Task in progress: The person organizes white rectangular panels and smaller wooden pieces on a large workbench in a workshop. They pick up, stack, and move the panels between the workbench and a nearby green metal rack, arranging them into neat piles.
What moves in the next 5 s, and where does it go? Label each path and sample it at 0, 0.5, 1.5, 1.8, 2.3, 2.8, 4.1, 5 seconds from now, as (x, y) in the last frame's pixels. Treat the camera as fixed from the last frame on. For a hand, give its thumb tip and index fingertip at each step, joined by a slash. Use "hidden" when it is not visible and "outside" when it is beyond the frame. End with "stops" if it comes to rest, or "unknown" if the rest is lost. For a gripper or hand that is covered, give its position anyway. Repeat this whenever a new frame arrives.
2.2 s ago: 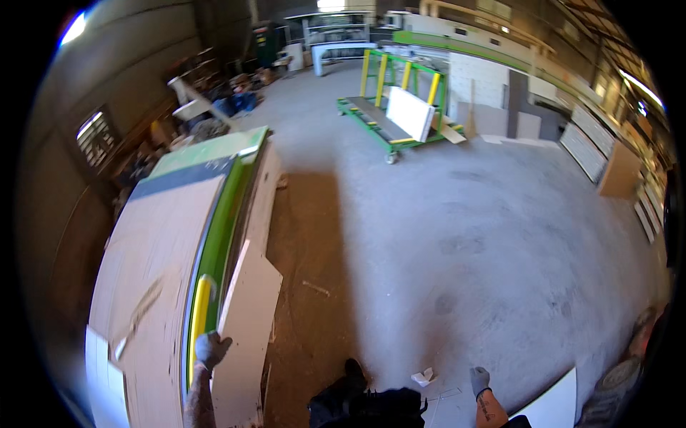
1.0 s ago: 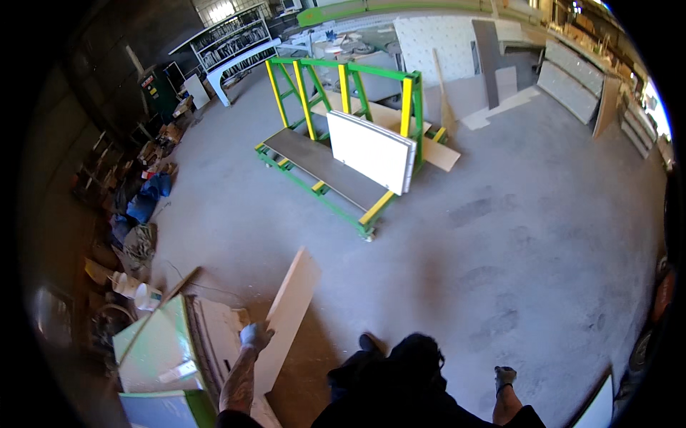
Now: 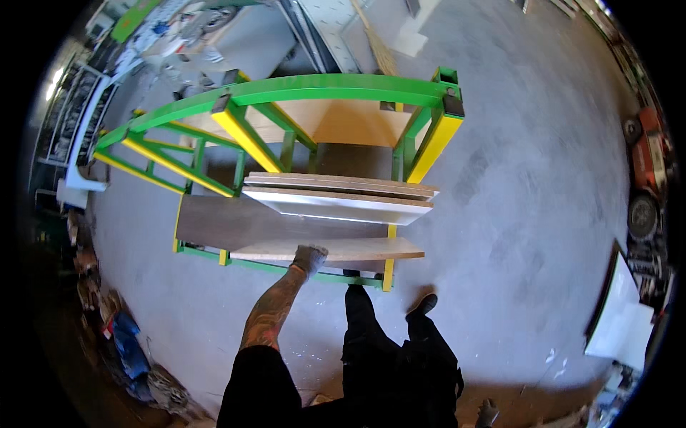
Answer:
long white panel: (327, 250) (333, 213) (432, 305) hidden hidden hidden hidden hidden
left hand: (321, 258)/(320, 256) (320, 227)/(320, 226) (462, 347)/(464, 339) (500, 372)/(499, 365) (550, 395)/(551, 388) (558, 414)/(557, 411) outside outside
right hand: (489, 393)/(489, 392) outside outside outside outside outside outside outside

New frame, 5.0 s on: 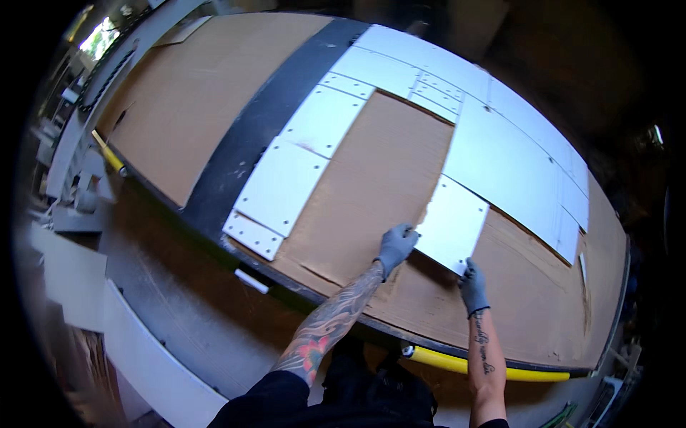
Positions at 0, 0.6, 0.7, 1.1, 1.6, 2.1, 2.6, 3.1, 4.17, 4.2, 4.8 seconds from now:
small white drilled panel: (450, 225) (439, 205) (439, 205) (421, 222) (402, 200) (404, 193) (405, 191) (406, 191) (408, 192) (407, 192) (382, 151)
small white drilled panel: (281, 185) (287, 185) (286, 186) (293, 184) (380, 180) (392, 192) (393, 191) (394, 191) (396, 191) (395, 191) (363, 150)
left hand: (419, 234)/(413, 231) (263, 196)/(243, 185) (261, 200)/(241, 190) (271, 200)/(266, 196) (375, 205)/(362, 205) (371, 175)/(365, 177) (311, 144)/(286, 124) (324, 144)/(299, 118) (318, 150)/(294, 126) stops
right hand: (471, 260)/(466, 265) (436, 223)/(442, 227) (436, 223)/(441, 226) (425, 246)/(430, 248) (392, 230)/(402, 222) (382, 217)/(406, 203) (380, 222)/(406, 203) (381, 222)/(407, 204) (382, 217)/(413, 199) (381, 215)/(412, 197) (367, 163)/(394, 143)

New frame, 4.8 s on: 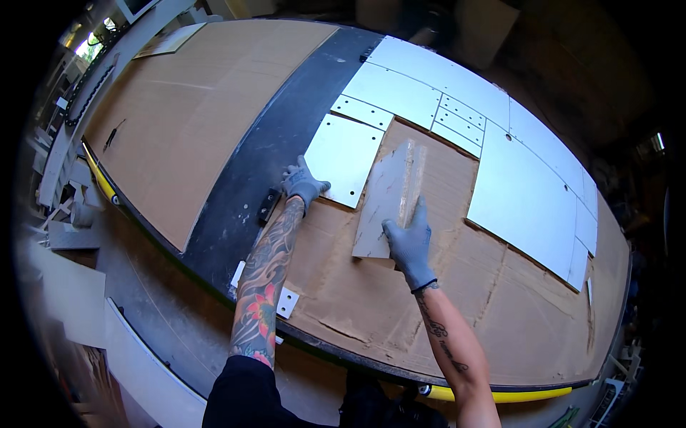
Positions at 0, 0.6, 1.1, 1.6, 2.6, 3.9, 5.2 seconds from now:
small white drilled panel: (405, 198) (422, 220) (432, 262) (410, 253) (270, 289) (252, 302) (275, 295)
small white drilled panel: (386, 200) (404, 224) (421, 272) (402, 261) (271, 290) hidden hidden
small white drilled panel with printed back: (343, 159) (367, 162) (397, 270) (395, 269) (270, 284) (264, 257) (336, 252)
left hand: (326, 186)/(300, 159) (360, 178)/(350, 171) (385, 299)/(373, 280) (416, 299)/(383, 268) (252, 314)/(263, 299) (277, 327)/(267, 318) (469, 209)/(462, 209)
right hand: (393, 222)/(422, 195) (404, 252)/(439, 222) (409, 304)/(445, 276) (423, 293)/(419, 276) (488, 351)/(483, 343) (559, 292)/(565, 277) (565, 277)/(563, 275)

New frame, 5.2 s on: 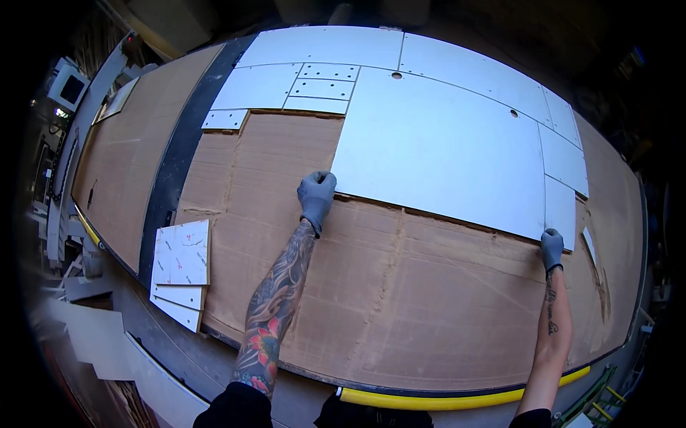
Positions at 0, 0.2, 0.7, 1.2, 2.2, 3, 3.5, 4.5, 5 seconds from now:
large white panel with two hinge holes: (442, 150) (442, 150) (443, 151) (442, 149) (440, 146) (446, 148) (453, 152) (526, 367) outside
left hand: (332, 176)/(329, 178) (332, 177)/(330, 179) (331, 174)/(332, 176) (341, 169)/(344, 171) (336, 176)/(335, 171) (338, 164)/(335, 162) (341, 167)/(342, 165) (420, 400)/(418, 388) outside
right hand: (545, 234)/(544, 232) (547, 233)/(545, 232) (496, 226)/(511, 200) (469, 222)/(467, 199) (409, 203)/(401, 197) (417, 201)/(408, 192) (509, 212)/(499, 212) (512, 415)/(513, 413) outside

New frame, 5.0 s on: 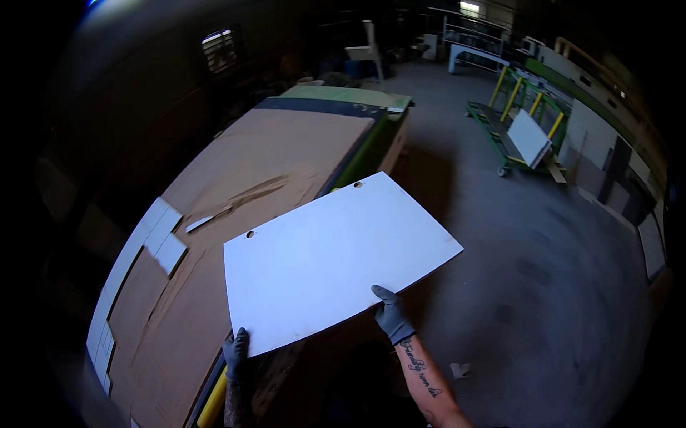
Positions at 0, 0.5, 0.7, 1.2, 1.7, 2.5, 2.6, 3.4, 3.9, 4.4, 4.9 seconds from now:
large white panel with two hinge holes: (332, 260) (456, 150) (481, 137) (522, 118) (523, 100) (522, 96) (521, 96) (528, 102) (525, 111) hidden hidden
left hand: (242, 330)/(248, 334) (389, 187)/(391, 196) (420, 162)/(420, 166) (478, 123)/(477, 127) (497, 101)/(495, 106) (483, 89)/(482, 92) (478, 89)/(477, 92) (489, 89)/(487, 91) (484, 100)/(483, 103) (491, 141)/(489, 144) (498, 188)/(498, 195)
right hand: (377, 286)/(378, 285) (484, 190)/(482, 190) (500, 176)/(500, 176) (531, 147)/(532, 148) (532, 124)/(531, 125) (526, 120)/(525, 120) (525, 122)/(524, 122) (531, 128)/(529, 130) (528, 120)/(527, 127) (479, 103)/(477, 105) (434, 130)/(431, 131)

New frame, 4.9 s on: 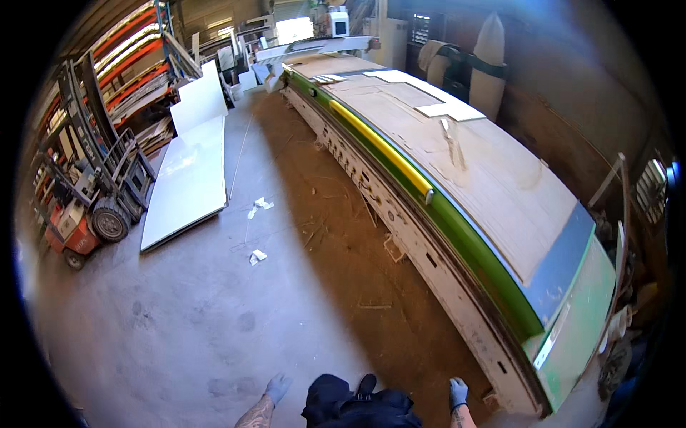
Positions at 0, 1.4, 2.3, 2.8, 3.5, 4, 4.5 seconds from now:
left hand: (297, 380)/(294, 376) (365, 130)/(366, 131) (438, 123)/(440, 117) (421, 121)/(429, 118) (426, 120)/(429, 117) (425, 128)/(425, 127) (430, 121)/(429, 125)
right hand: (455, 382)/(458, 379) (402, 164)/(405, 167) (381, 159)/(382, 165) (379, 159)/(381, 164) (387, 155)/(388, 160) (426, 131)/(432, 135) (427, 135)/(430, 140)

